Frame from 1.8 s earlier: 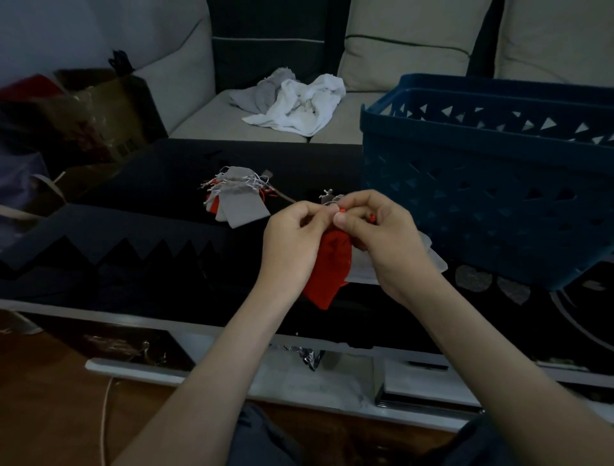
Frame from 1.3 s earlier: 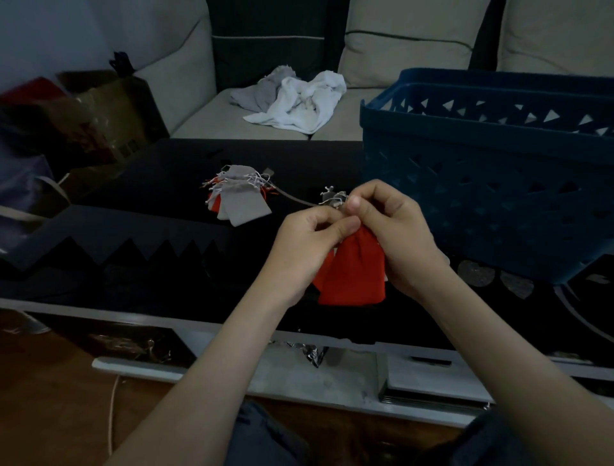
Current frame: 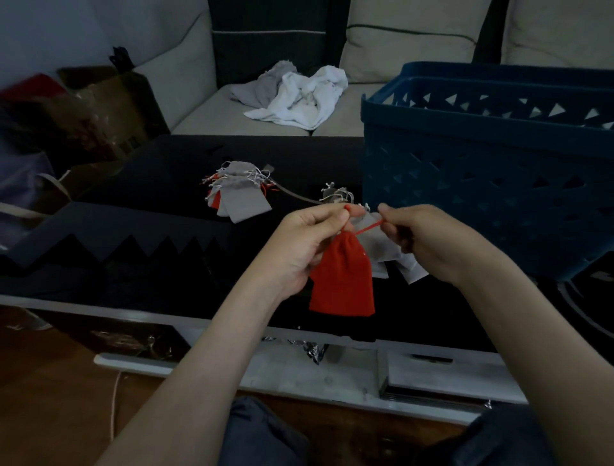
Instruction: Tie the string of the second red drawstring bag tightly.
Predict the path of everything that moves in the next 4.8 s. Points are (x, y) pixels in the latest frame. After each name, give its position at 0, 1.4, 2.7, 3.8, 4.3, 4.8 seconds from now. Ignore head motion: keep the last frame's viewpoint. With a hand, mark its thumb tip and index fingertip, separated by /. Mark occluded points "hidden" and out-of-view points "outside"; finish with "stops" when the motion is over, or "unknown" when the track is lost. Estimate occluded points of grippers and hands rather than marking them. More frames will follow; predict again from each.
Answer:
red drawstring bag: (343, 274) (350, 265) (361, 251) (363, 271) (362, 255) (366, 252)
left hand: (347, 213)/(365, 212) (347, 205)/(355, 214) (355, 202)/(364, 204) (351, 228)/(351, 228) (347, 213)/(346, 210) (348, 210)/(349, 211)
right hand: (371, 206)/(387, 229) (355, 206)/(353, 206) (354, 213)/(357, 226) (356, 226)/(354, 232) (368, 206)/(353, 213) (361, 208)/(354, 211)

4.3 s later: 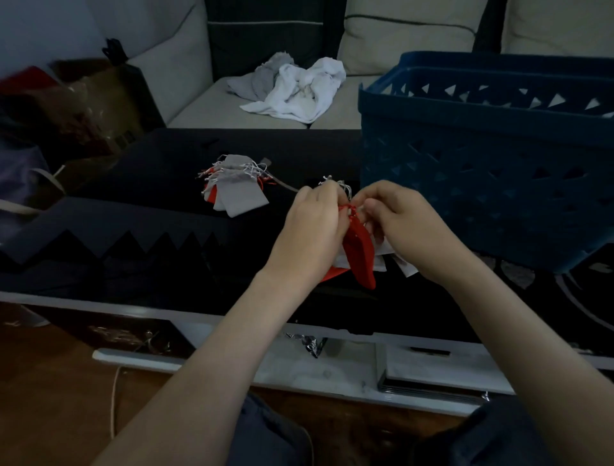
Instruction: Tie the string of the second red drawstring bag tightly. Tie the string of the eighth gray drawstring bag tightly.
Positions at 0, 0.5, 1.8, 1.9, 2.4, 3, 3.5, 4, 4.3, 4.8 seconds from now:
red drawstring bag: (359, 248) (364, 244) (334, 234) (329, 235) (322, 243) (312, 252) stops
gray drawstring bag: (243, 193) (243, 193) (243, 193) (243, 193) (239, 185) (245, 166) (292, 210) (366, 213) (367, 220) (356, 226)
left hand: (344, 205)/(343, 202) (345, 202)/(346, 204) (316, 203)/(308, 220) (312, 192)/(305, 214) (243, 201)/(246, 198) (235, 176)/(234, 175) (276, 174)/(295, 196) (323, 168)/(357, 171) (318, 175)/(344, 188) (281, 176)/(297, 187)
right hand: (366, 198)/(351, 206) (359, 200)/(351, 203) (328, 200)/(334, 187) (326, 209)/(323, 195) (282, 209)/(280, 218) (277, 183)/(269, 196) (304, 190)/(297, 179) (388, 170)/(356, 181) (387, 172)/(362, 166) (397, 155)/(394, 165)

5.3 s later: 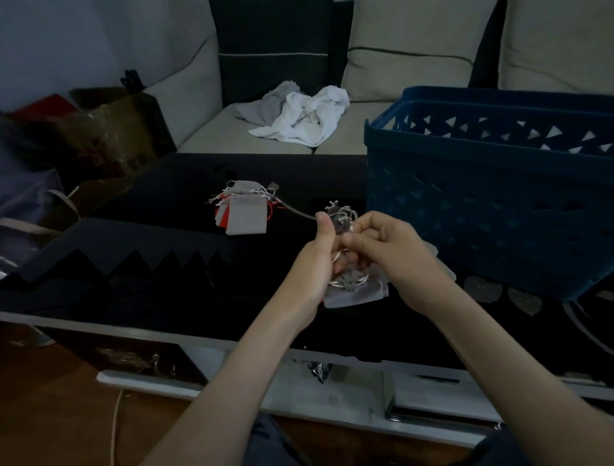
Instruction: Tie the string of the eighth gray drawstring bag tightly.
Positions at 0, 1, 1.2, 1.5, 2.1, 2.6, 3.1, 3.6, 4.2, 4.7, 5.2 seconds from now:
gray drawstring bag: (353, 288) (355, 307) (355, 311) (349, 307) (337, 313) (355, 267) (354, 266) (363, 301) (356, 313) (344, 309) (353, 277)
left hand: (331, 211)/(372, 255) (328, 235)/(356, 229) (325, 240)/(349, 250) (334, 227)/(348, 244) (345, 233)/(337, 240) (333, 229)/(335, 239) (302, 223)/(307, 252) (338, 219)/(351, 227) (350, 247)/(361, 261) (338, 235)/(351, 247) (343, 236)/(351, 236)
right hand: (342, 234)/(349, 239) (346, 241)/(342, 250) (352, 230)/(351, 238) (344, 253)/(342, 244) (346, 248)/(330, 240) (392, 199)/(380, 216) (389, 199)/(394, 205) (342, 243)/(341, 252) (346, 235)/(349, 238) (343, 247)/(341, 247) (348, 227)/(350, 235)

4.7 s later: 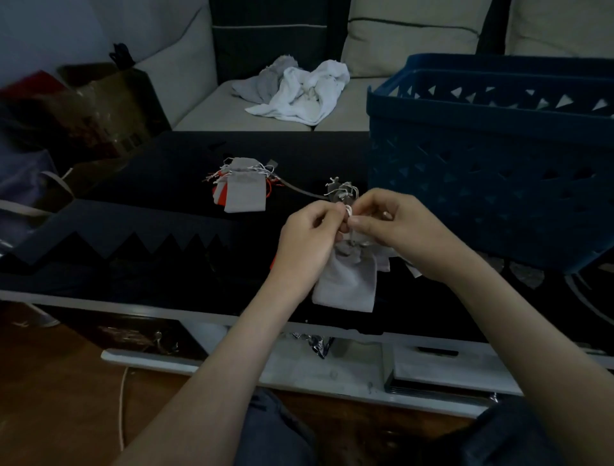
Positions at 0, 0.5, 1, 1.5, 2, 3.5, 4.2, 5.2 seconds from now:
gray drawstring bag: (347, 279) (356, 247) (351, 245) (347, 231) (338, 268) (349, 268) (354, 273) (346, 258)
left hand: (340, 207)/(353, 219) (345, 208)/(354, 208) (342, 200)/(354, 207) (334, 192)/(356, 200) (337, 208)/(349, 214) (349, 207)/(363, 210) (350, 217)/(365, 225) (338, 205)/(354, 209)
right hand: (345, 219)/(343, 219) (350, 198)/(352, 206) (353, 192)/(358, 192) (342, 206)/(348, 205) (367, 206)/(371, 224) (359, 208)/(351, 221) (348, 209)/(357, 212) (343, 220)/(342, 228)

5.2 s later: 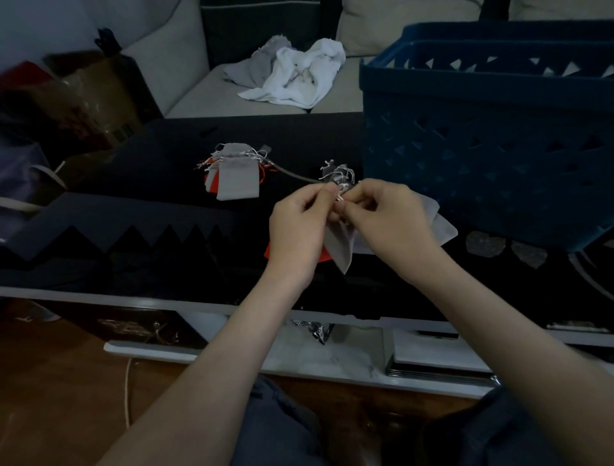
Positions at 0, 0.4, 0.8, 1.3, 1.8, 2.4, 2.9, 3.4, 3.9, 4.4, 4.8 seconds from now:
gray drawstring bag: (340, 242) (343, 242) (339, 247) (358, 244) (356, 253) (365, 249) (361, 235) (358, 233) (352, 228) (358, 229) (327, 224)
left hand: (331, 187)/(347, 191) (332, 182)/(348, 189) (333, 182)/(347, 183) (350, 193)/(363, 182) (351, 205)/(360, 203) (348, 201)/(348, 203) (349, 188)/(344, 196) (352, 191)/(349, 192) (346, 182)/(327, 183) (332, 182)/(334, 202) (300, 181)/(302, 201)
right hand: (336, 203)/(335, 212) (348, 197)/(351, 206) (345, 191)/(340, 204) (358, 197)/(349, 209) (355, 209)/(361, 212) (359, 193)/(355, 199) (358, 192)/(346, 198) (358, 187)/(350, 193) (360, 187)/(351, 193) (371, 181)/(371, 190) (356, 186)/(345, 184)

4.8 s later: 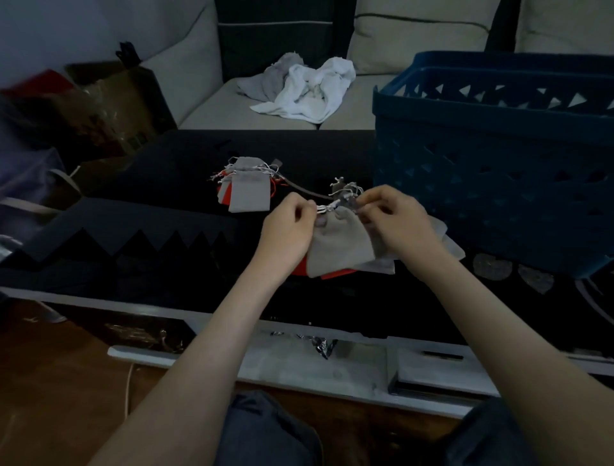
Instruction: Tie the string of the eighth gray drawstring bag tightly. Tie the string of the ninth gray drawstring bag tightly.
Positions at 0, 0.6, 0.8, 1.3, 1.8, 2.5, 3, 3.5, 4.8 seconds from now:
gray drawstring bag: (339, 243) (301, 250) stops
gray drawstring bag: (250, 191) (250, 191) (252, 186) (293, 173) (361, 219) (396, 239) (390, 235) (392, 285) (401, 258)
left hand: (313, 200)/(315, 218) (267, 211)/(264, 202) (255, 205)/(257, 203) (271, 179)/(272, 180) (324, 170)/(318, 201) (350, 186)/(387, 193) (332, 181)/(358, 199) (404, 192)/(404, 237) (367, 207)/(370, 204)
right hand: (367, 206)/(356, 203) (297, 209)/(289, 203) (290, 213)/(286, 209) (291, 164)/(274, 183) (361, 181)/(351, 181) (430, 180)/(414, 187) (446, 165)/(436, 178) (383, 213)/(380, 192) (399, 200)/(385, 190)

